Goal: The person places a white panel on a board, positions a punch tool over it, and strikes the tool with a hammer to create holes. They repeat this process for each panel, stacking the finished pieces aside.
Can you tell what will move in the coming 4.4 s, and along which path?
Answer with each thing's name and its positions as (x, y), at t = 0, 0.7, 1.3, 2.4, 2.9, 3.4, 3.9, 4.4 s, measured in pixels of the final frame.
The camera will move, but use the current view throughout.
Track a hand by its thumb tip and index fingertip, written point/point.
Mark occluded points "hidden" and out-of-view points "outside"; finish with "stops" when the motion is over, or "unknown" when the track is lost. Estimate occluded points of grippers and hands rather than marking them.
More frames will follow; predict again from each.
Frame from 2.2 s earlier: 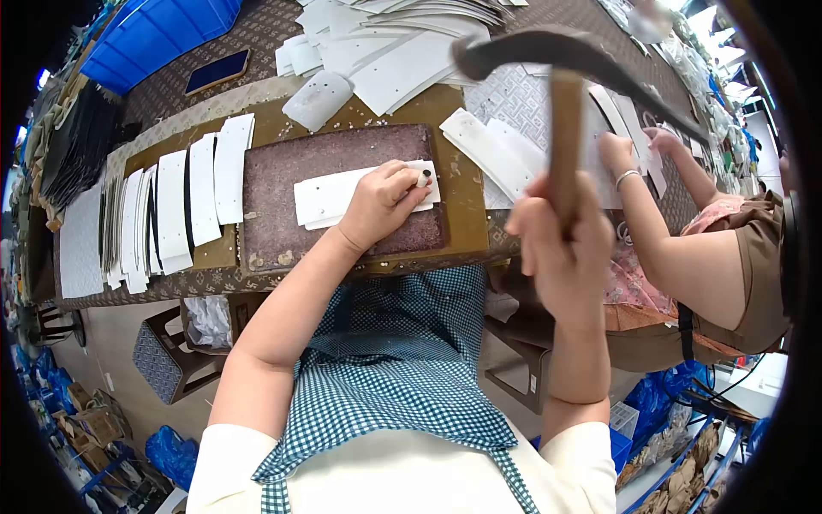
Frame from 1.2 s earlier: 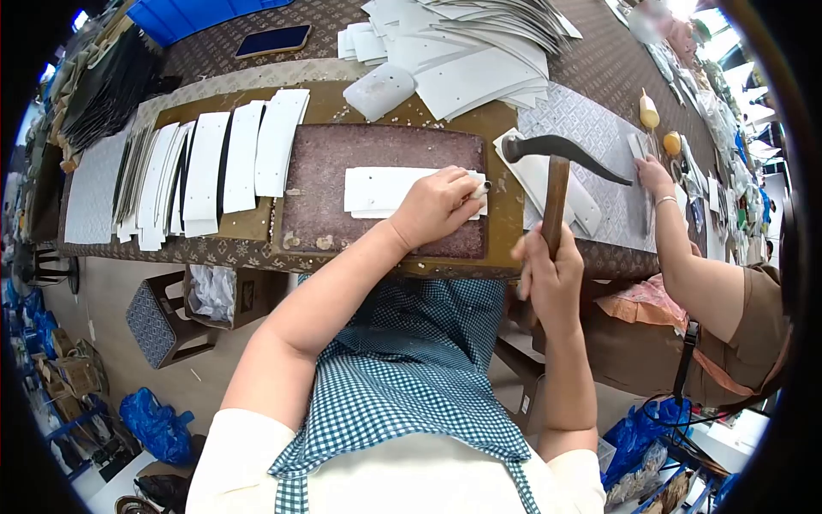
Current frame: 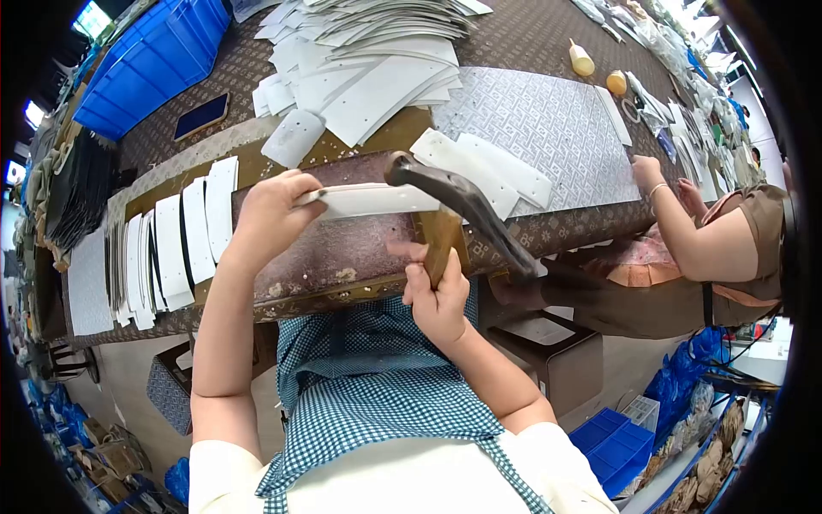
hammer with wooden handle: (446, 225) (405, 202) (396, 192) (410, 193) (348, 187) (352, 186) (266, 35) (189, 33)
small punch tool: (310, 197) hidden hidden (308, 196) (252, 215) (270, 208) (277, 207) (281, 208)
white panel: (372, 200) (492, 166) stops
white panel with black backing: (197, 231) (197, 231) (197, 227) (341, 220) (319, 227) stops
left hand: (324, 206)/(320, 195) (263, 186)/(255, 176) (211, 242)/(182, 238) (320, 209)/(318, 189) (261, 220)/(260, 214) (280, 213)/(278, 208) (285, 214)/(281, 210) (287, 214)/(282, 209)
right hand: (409, 264)/(415, 253) (386, 248)/(387, 244) (376, 235)/(379, 237) (383, 242)/(385, 237) (336, 223)/(341, 227) (341, 222)/(345, 227) (256, 189)/(271, 168) (209, 167)/(240, 152)

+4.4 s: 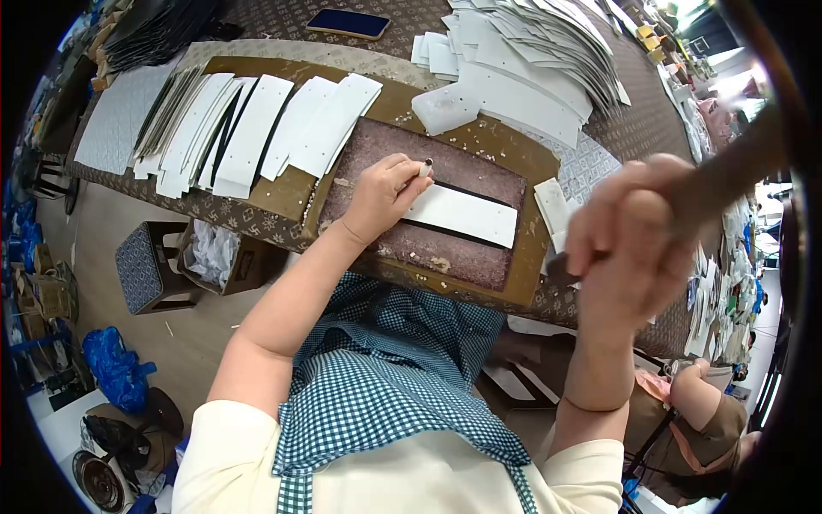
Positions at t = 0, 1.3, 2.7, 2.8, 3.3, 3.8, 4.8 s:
hammer with wooden handle: (732, 173) (499, 190) (549, 212) (546, 217) (558, 229) (557, 225) (574, 218)
small punch tool: (425, 170) (407, 188) (419, 196) (414, 192) (498, 181) (511, 188) (512, 198)
white panel with black backing: (452, 213) (455, 211) (467, 214) (465, 213) (495, 219) (503, 222) (453, 206)
left hand: (428, 180)/(426, 172) (415, 200)/(414, 194) (423, 208)/(428, 196) (418, 204)/(418, 197) (501, 197)/(502, 187) (513, 202)/(513, 196) (512, 206)/(512, 198)
right hand: (634, 197)/(614, 183) (475, 212)/(471, 222) (525, 237)/(518, 243) (523, 233)/(516, 237) (530, 240)/(522, 243) (530, 239)/(522, 243) (565, 262)/(571, 262)

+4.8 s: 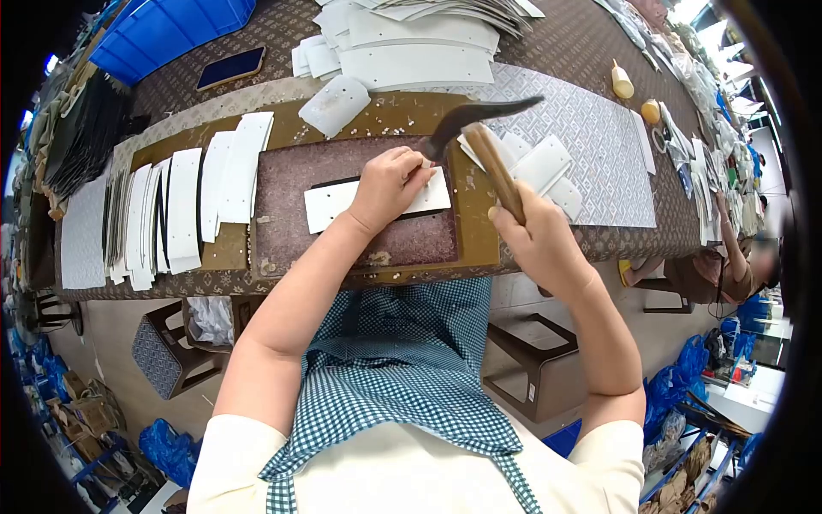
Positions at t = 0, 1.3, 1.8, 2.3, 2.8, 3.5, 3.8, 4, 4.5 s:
hammer with wooden handle: (488, 157) (485, 174) (485, 174) (479, 172) (645, 137) (502, 181) (482, 173) stops
small punch tool: (425, 163) (409, 174) (418, 176) (425, 173) (433, 179) (435, 182) (435, 182) (421, 169) (368, 199)
white panel with black backing: (353, 202) (344, 205) (346, 203) (349, 202) (353, 203) (353, 201) (351, 201) (347, 203) (394, 198)
left hand: (427, 171)/(425, 163) (422, 182)/(421, 175) (432, 189)/(430, 178) (435, 189)/(429, 183) (440, 191)/(429, 188) (440, 189)/(425, 187) (437, 195)/(436, 185) (429, 182)/(420, 182) (375, 216)/(361, 177)
right hand: (496, 209)/(507, 205) (464, 196)/(457, 201) (465, 195)/(459, 200) (456, 198)/(453, 205) (547, 217)/(561, 199) (502, 237)/(510, 239) (462, 196)/(454, 201) stops

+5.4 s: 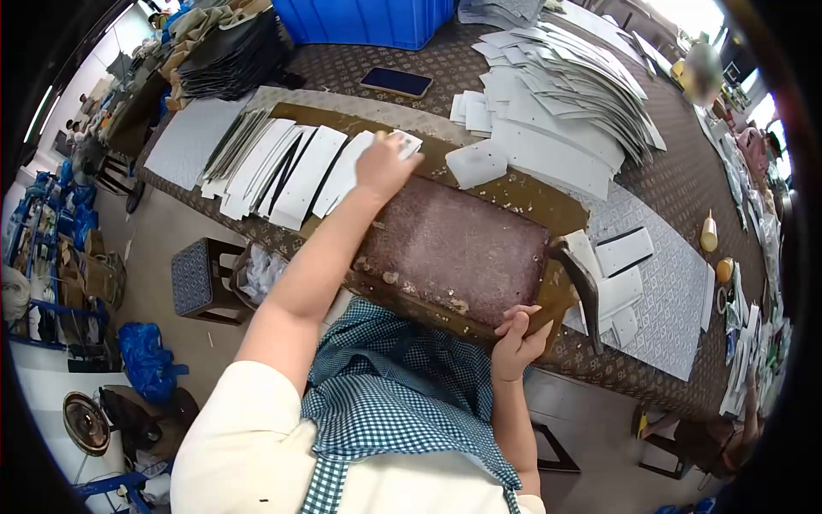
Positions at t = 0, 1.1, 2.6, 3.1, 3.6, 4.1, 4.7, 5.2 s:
hammer with wooden handle: (563, 293) (564, 296) (514, 245) (550, 183) (554, 165) (514, 238) stops
small punch tool: hidden (350, 141) (445, 212) (454, 218) (454, 217) (448, 218) (435, 197) (431, 234)
white panel: (385, 157) (384, 139) (476, 257) (480, 259) (480, 260) (484, 259) (477, 257) (477, 258)
left hand: (423, 157)/(402, 144) (369, 155)/(362, 150) (452, 224)/(452, 216) (457, 229)/(454, 222) (456, 229)/(455, 223) (454, 224)/(456, 220) (450, 211)/(437, 214) (440, 243)/(440, 233)
right hand: (524, 312)/(523, 309) (525, 308)/(523, 309) (487, 268)/(489, 271) (515, 247)/(533, 243) (509, 237)/(530, 235) (492, 259)/(492, 268) stops

